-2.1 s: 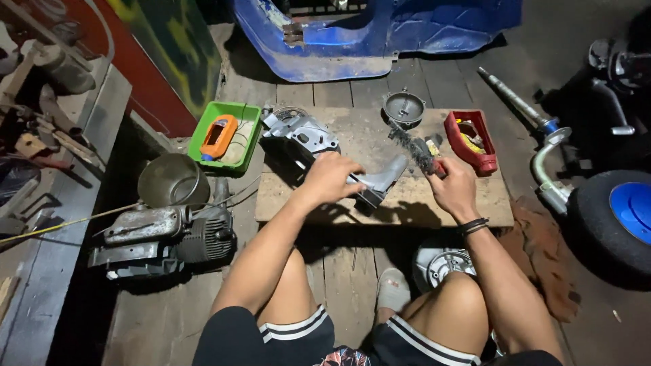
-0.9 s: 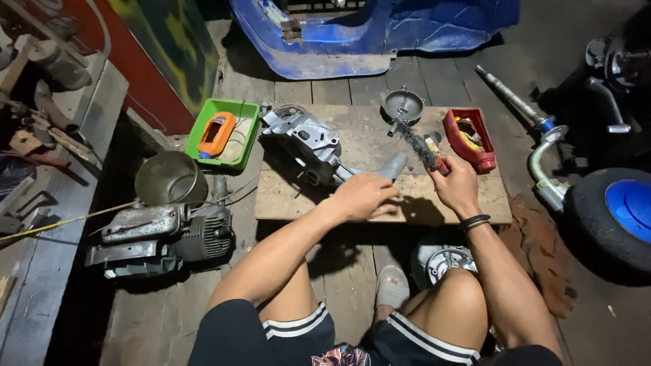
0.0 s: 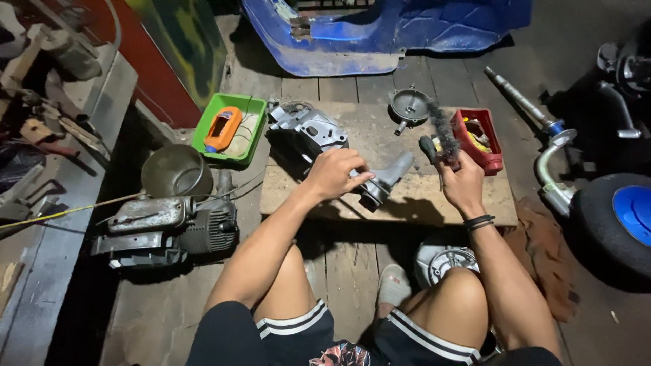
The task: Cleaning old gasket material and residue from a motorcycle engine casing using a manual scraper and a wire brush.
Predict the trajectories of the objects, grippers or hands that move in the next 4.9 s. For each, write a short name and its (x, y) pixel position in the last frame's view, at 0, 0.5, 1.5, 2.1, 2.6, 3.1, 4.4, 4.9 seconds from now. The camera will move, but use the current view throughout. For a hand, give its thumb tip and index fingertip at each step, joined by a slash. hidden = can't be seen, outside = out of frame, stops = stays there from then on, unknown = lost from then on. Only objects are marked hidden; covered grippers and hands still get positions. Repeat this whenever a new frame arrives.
wire brush with red handle: (445, 136) (442, 140) (466, 151) (509, 154) (497, 151) (478, 155) (410, 170) (416, 170)
left hand: (372, 176)/(359, 173) (371, 175)/(353, 175) (364, 177)/(341, 184) (361, 168)/(339, 179) (362, 170)/(339, 178) (361, 170)/(338, 178) (364, 195)/(359, 175) (385, 234)/(394, 200)
right hand: (438, 163)/(446, 170) (438, 165)/(445, 168) (434, 169)/(437, 181) (456, 168)/(460, 183) (450, 168)/(453, 182) (444, 173)/(447, 186) (429, 194)/(437, 187) (433, 194)/(442, 187)

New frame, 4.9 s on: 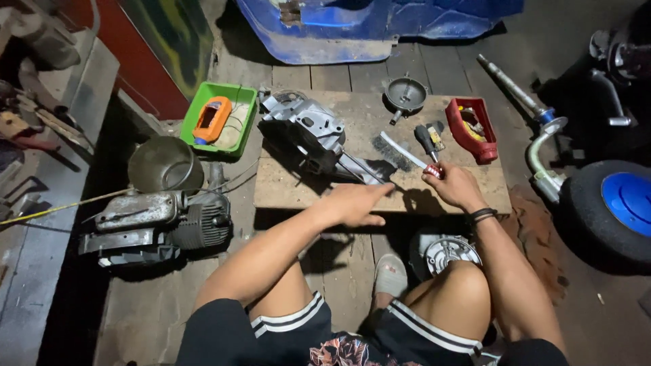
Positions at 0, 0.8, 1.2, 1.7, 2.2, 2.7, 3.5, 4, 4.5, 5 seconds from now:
left hand: (380, 221)/(389, 187) (370, 210)/(378, 180) (354, 204)/(354, 168) (360, 176)/(340, 162) (392, 191)/(372, 190) (378, 190)/(375, 181) (378, 191)/(373, 179) (374, 195)/(372, 178) stops

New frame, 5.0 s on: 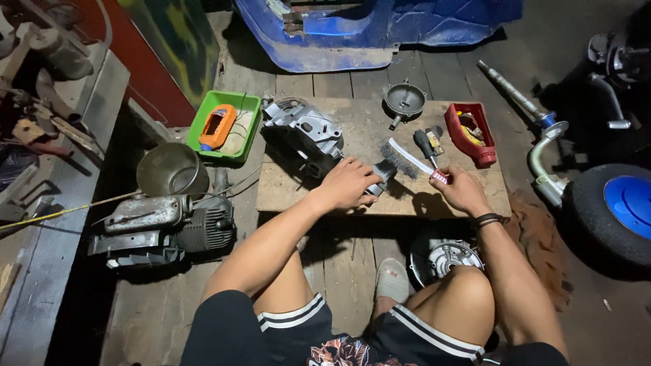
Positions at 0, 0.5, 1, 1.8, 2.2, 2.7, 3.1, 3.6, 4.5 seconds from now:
left hand: (375, 200)/(375, 182) (375, 201)/(374, 181) (375, 200)/(374, 182) (375, 200)/(375, 181) (375, 199)/(376, 179) (371, 194)/(371, 175) (373, 193)/(374, 174) (376, 201)/(378, 178) (386, 216)/(396, 195)

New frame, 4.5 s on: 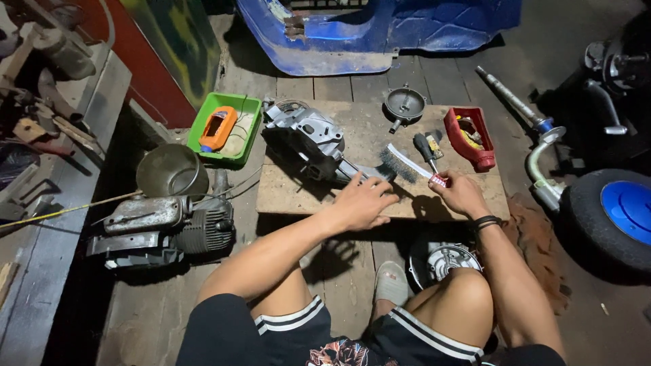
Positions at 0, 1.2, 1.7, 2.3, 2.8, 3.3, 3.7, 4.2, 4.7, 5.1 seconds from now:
wire brush with red handle: (413, 167) (414, 167) (414, 167) (414, 166) (414, 167) (415, 183) (404, 195) (406, 195) (392, 186) (360, 171)
left hand: (385, 219)/(395, 198) (378, 206)/(381, 186) (378, 206)/(382, 185) (378, 205)/(380, 184) (362, 163)/(361, 159) (337, 138)/(331, 117) (341, 142)/(329, 131) stops
right hand: (431, 186)/(440, 179) (432, 188)/(439, 180) (432, 188)/(440, 180) (432, 188)/(440, 179) (431, 190)/(439, 180) (435, 214)/(435, 195) (422, 225)/(419, 205) (430, 226)/(424, 208) (413, 215)/(406, 194) (382, 197)/(374, 179)

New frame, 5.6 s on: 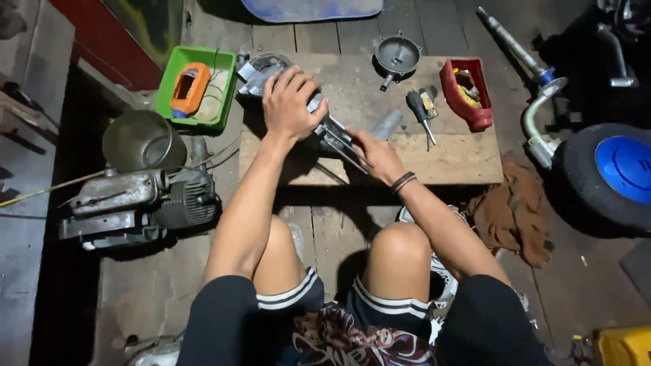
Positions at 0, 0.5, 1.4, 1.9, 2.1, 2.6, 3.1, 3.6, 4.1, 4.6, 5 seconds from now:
wire brush with red handle: (338, 125) (340, 126) (360, 138) (366, 147) (339, 122) (387, 134) (387, 134) (386, 133) (388, 131) (390, 137) (388, 138)
left hand: (325, 98)/(316, 87) (325, 100)/(317, 91) (323, 114)/(313, 107) (320, 116)/(312, 109) (322, 116)/(312, 108) (322, 114)/(313, 108) (322, 114)/(313, 108) (323, 115)/(313, 110) (323, 113)/(315, 106) stops
right hand: (356, 148)/(352, 131) (362, 147)/(357, 132) (382, 167)/(376, 152) (392, 176)/(385, 161) (359, 152)/(354, 136) (406, 168)/(405, 152) (406, 168)/(400, 149) (410, 166)/(401, 149) (407, 164)/(404, 153) (412, 171)/(409, 158) (410, 171)/(403, 152)

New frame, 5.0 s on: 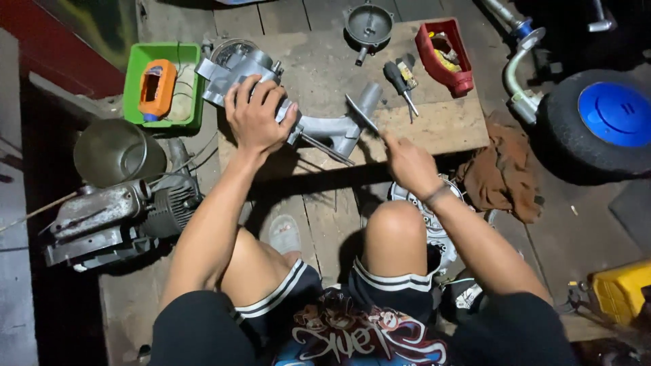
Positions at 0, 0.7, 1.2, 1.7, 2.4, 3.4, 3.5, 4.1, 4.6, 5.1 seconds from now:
wire brush with red handle: (366, 118) (367, 120) (372, 128) (372, 129) (358, 107) (360, 126) (340, 106) (312, 110) (311, 115) (323, 118)
right hand: (393, 149)/(383, 130) (391, 156)/(387, 142) (395, 162)/(393, 150) (395, 163)/(392, 143) (379, 140)/(375, 123) (385, 160)/(379, 142) (362, 139)/(356, 119) (342, 140)/(333, 117) (344, 144)/(332, 125) (354, 147)/(341, 126)

